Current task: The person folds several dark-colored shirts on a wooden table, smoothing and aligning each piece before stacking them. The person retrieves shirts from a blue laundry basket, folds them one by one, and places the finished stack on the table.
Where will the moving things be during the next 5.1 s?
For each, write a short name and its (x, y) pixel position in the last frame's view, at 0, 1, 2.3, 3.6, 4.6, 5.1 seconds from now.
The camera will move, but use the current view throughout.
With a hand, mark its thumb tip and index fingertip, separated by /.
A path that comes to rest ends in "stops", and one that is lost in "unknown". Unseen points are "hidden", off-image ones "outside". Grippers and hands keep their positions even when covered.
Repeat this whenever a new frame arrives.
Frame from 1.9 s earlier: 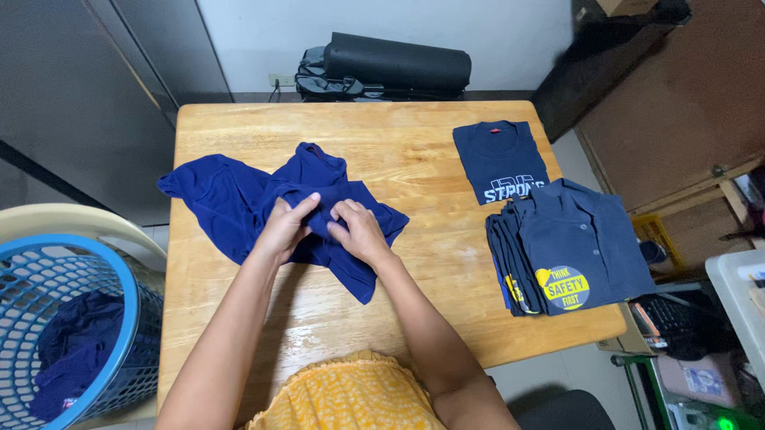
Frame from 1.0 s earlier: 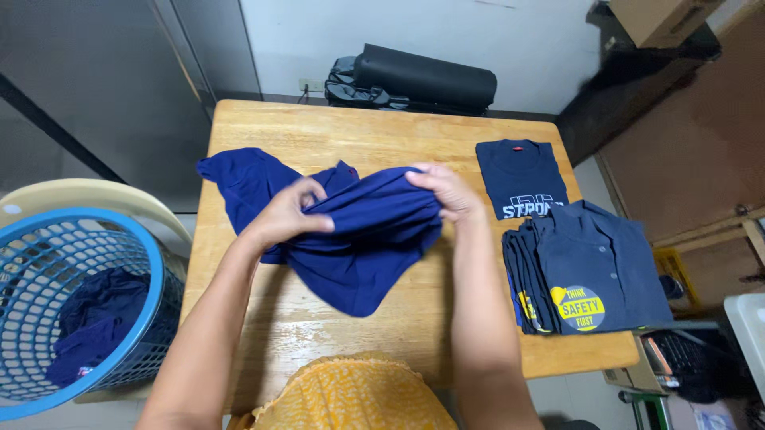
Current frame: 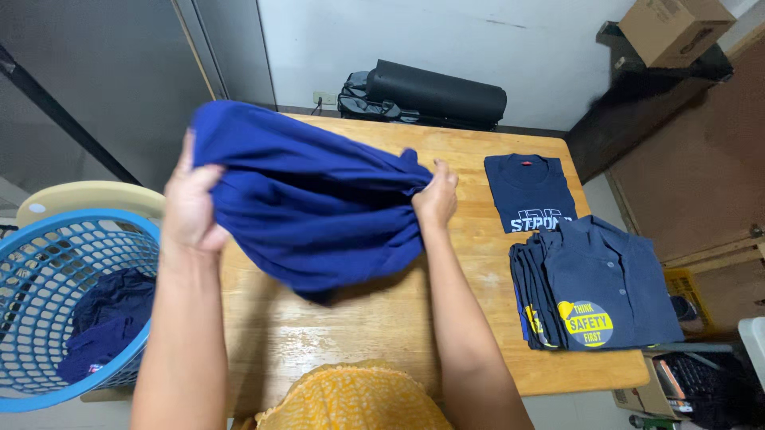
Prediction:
navy blue shirt with red trim: (311, 201) (356, 257) (351, 234) (326, 250) (363, 238) (352, 263)
left hand: (231, 163)/(224, 117) (327, 210)/(340, 211) (265, 245)/(237, 230) (312, 164)/(334, 155) (329, 264)/(332, 230) (354, 263)/(356, 262)
right hand: (426, 188)/(433, 165) (399, 194)/(406, 172) (479, 155)/(480, 145) (375, 245)/(387, 227) (382, 252)/(377, 245) (378, 261)/(375, 246)

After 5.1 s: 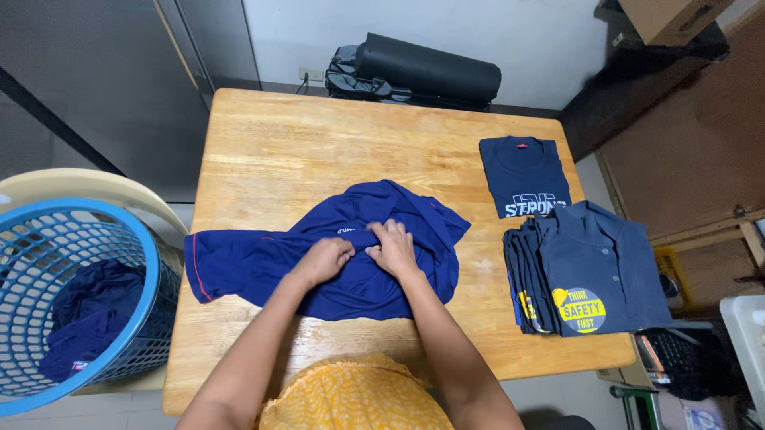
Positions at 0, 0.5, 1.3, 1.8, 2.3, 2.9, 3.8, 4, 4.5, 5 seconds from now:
navy blue shirt with red trim: (347, 254) (334, 266) (328, 242) (352, 246) (347, 220) (356, 238) (358, 244) (361, 212) (356, 223) (341, 163)
left hand: (349, 255)/(351, 254) (348, 257)/(346, 226) (249, 173)/(282, 160) (349, 217)/(364, 205) (264, 171)/(288, 171) (328, 219)/(319, 209) (289, 204)/(278, 193) (288, 176)/(266, 148) (272, 180)/(270, 187) (278, 173)/(288, 163)
right hand: (373, 253)/(371, 238) (374, 208)/(366, 210) (406, 222)/(405, 217) (338, 230)/(331, 213) (458, 147)/(473, 131) (416, 168)/(418, 164) (423, 200)/(415, 185) (461, 142)/(461, 132) (441, 166)/(430, 157) (427, 188)/(428, 174)

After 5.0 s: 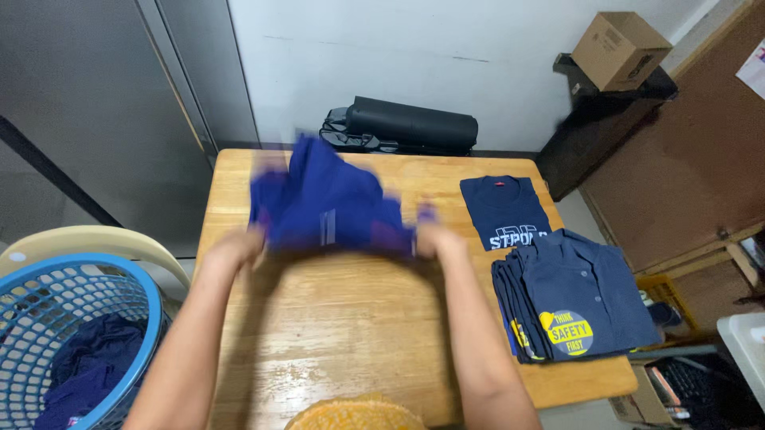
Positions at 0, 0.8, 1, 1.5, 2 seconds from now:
navy blue shirt with red trim: (329, 205) (343, 120) (347, 218) (328, 201) (307, 234)
left hand: (270, 220)/(280, 209) (254, 180)/(273, 149) (250, 268)/(269, 260) (241, 184)/(242, 160) (287, 288)/(279, 278)
right hand: (410, 223)/(410, 210) (439, 203)/(442, 181) (409, 297)/(410, 294) (397, 217)/(394, 205) (363, 264)/(358, 249)

